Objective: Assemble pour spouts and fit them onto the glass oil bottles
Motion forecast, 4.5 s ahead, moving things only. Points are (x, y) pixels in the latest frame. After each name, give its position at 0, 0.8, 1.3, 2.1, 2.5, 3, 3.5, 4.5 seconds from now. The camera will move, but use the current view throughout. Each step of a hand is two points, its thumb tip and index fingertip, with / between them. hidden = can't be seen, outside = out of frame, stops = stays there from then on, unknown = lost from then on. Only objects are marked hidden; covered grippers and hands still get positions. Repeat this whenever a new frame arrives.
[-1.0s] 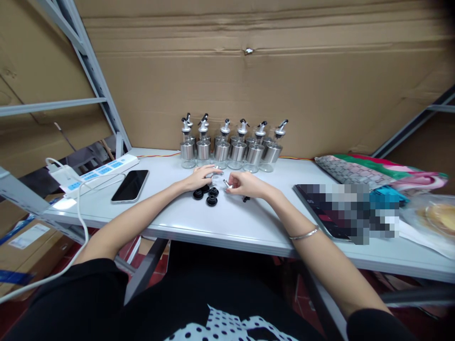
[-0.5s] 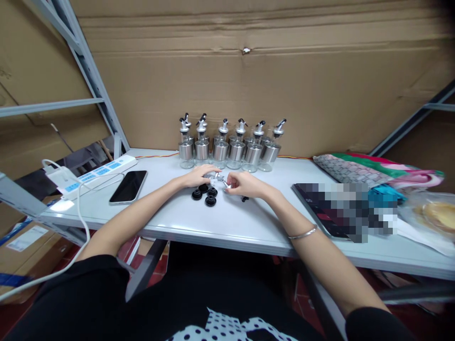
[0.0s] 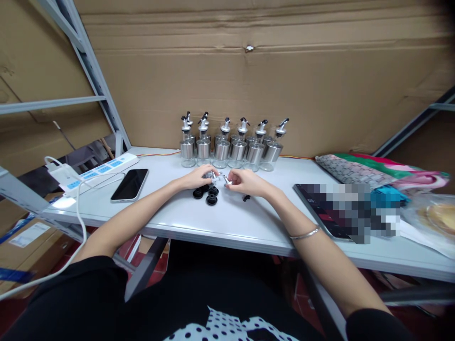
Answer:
silver pour spout body: (212, 176) (223, 181) (227, 186) (228, 185) (227, 184) (227, 183) (227, 182) (230, 172)
small black spout cap: (247, 197) (247, 197) (248, 195) (234, 178) (235, 177) (235, 177) (233, 175) (238, 167)
left hand: (210, 181)/(218, 177) (221, 179)/(220, 181) (221, 185)/(220, 188) (223, 185)/(220, 188) (222, 184)/(220, 186) (222, 183)/(220, 185) (222, 182)/(220, 183) (218, 186)/(211, 186)
right hand: (227, 187)/(230, 183) (226, 182)/(229, 181) (254, 195)/(248, 194) (235, 178)/(231, 178) (236, 173)/(234, 175) (235, 173)/(234, 176) (234, 172)/(231, 175) (235, 160)/(230, 168)

